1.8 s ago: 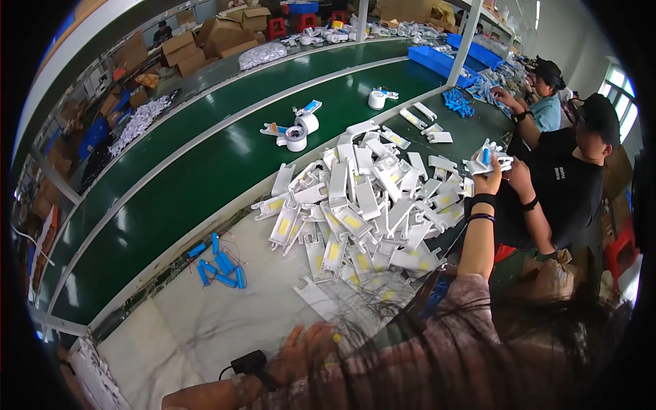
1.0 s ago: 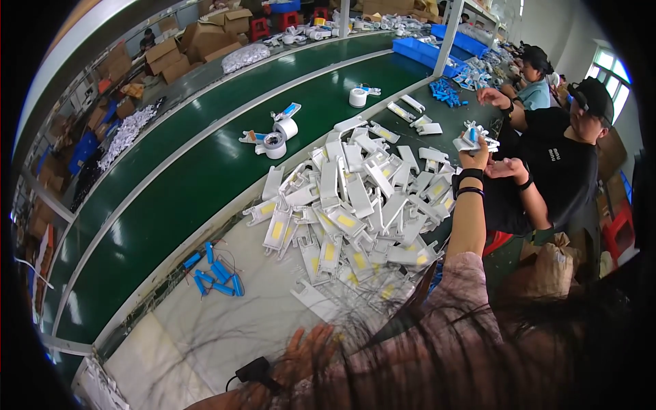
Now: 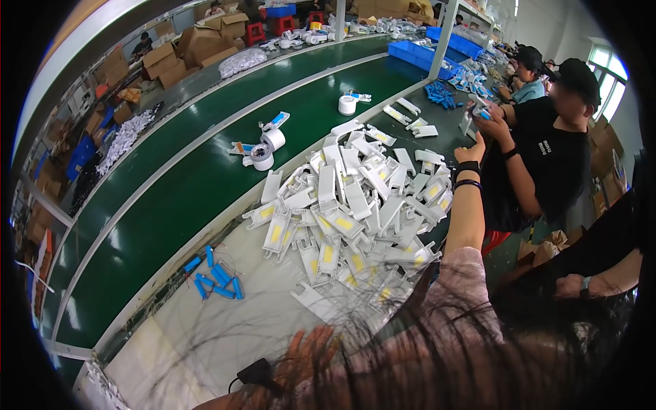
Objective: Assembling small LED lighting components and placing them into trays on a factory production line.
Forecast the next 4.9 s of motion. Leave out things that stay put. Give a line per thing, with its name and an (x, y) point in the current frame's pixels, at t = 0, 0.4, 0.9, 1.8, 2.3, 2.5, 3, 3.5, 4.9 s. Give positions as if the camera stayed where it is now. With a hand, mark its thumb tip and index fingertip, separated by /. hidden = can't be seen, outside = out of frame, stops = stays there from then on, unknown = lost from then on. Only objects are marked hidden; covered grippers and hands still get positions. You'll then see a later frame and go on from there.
white round-head assembly with blue battery: (259, 156) (259, 156) (237, 167) (170, 283) (181, 387) (157, 385) (162, 381) (158, 382) (144, 384)
left hand: (316, 359)/(327, 341) (332, 357)/(341, 334) (296, 354)/(301, 336) (170, 352)/(144, 336) (201, 372)/(195, 348) (194, 370)/(183, 348) (192, 358)/(196, 344) (208, 370)/(205, 354) (207, 364)/(204, 354)
right hand: (466, 132)/(470, 131) (423, 125)/(417, 121) (250, 187)/(248, 174) (152, 244)/(156, 247) (198, 351)/(203, 353) (209, 371)/(209, 369) (211, 357)/(205, 355) (218, 361)/(208, 363) (214, 359)/(202, 358)

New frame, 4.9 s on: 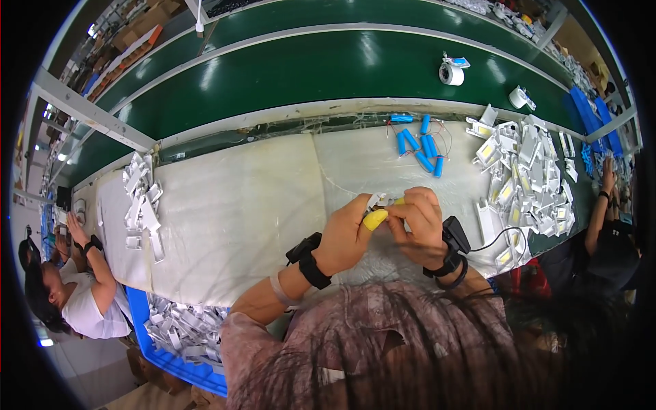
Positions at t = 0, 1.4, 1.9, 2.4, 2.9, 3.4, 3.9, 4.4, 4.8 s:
white round-head assembly with blue battery: (380, 203) (325, 120) (203, 77) stops
white round-head assembly with blue battery: (451, 72) (451, 72) (428, 72) (391, 81) (362, 178) (373, 229) (360, 213) (363, 196) (366, 206)
left hand: (376, 216)/(378, 204) (304, 97)/(318, 106) (265, 124)/(260, 107) (330, 143)/(313, 107) (370, 187)/(368, 160) (373, 236)/(373, 197) (375, 224)/(362, 181) (363, 204)/(369, 188) (361, 203)/(375, 192)
right hand: (389, 215)/(390, 207) (426, 122)/(432, 112) (421, 57)/(434, 54) (401, 61)/(391, 53) (403, 178)/(385, 165) (404, 230)/(396, 223) (398, 200)/(404, 198) (392, 209)/(401, 207) (393, 210)/(394, 207)

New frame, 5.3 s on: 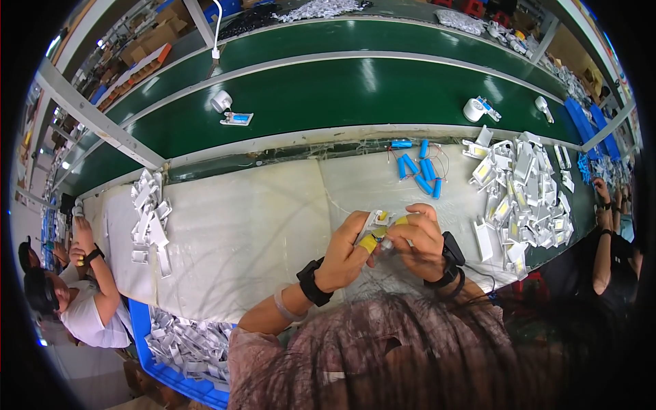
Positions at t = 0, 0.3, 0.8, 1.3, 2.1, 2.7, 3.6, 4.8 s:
white round-head assembly with blue battery: (378, 224) (378, 225) (376, 224) (346, 155) (221, 93) stops
white round-head assembly with blue battery: (477, 109) (477, 109) (477, 109) (477, 109) (439, 103) (360, 223) (364, 246) (376, 230)
left hand: (370, 237)/(382, 222) (374, 240)/(383, 221) (377, 234)/(383, 220) (323, 130)/(332, 132) (313, 162)/(313, 144) (377, 207)/(377, 186) (374, 231)/(382, 216) (376, 225)/(382, 223)
right hand: (391, 236)/(392, 233) (390, 236)/(393, 234) (390, 234)/(391, 232) (421, 149)/(426, 137) (442, 87)/(443, 85) (402, 211)/(395, 198) (393, 232)/(394, 229) (390, 229)/(393, 224)

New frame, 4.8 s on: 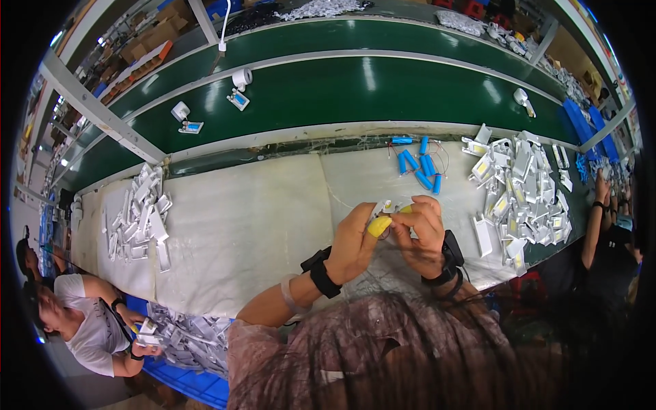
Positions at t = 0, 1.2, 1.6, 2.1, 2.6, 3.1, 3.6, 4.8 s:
white round-head assembly with blue battery: (384, 210) (273, 116) (282, 112) (278, 109) (308, 132) (376, 201) stops
left hand: (379, 218)/(384, 217) (257, 123)/(254, 116) (295, 118)/(283, 125) (301, 124)/(310, 109) (315, 155)/(317, 136) (356, 242)/(374, 210) (373, 216)/(365, 176) (370, 216)/(368, 177)
right hand: (392, 223)/(395, 218) (513, 262)/(520, 255) (499, 271)/(504, 263) (497, 250)/(499, 243) (414, 220)/(410, 210) (391, 205)/(378, 205) (400, 212)/(391, 205) (407, 214)/(397, 208)

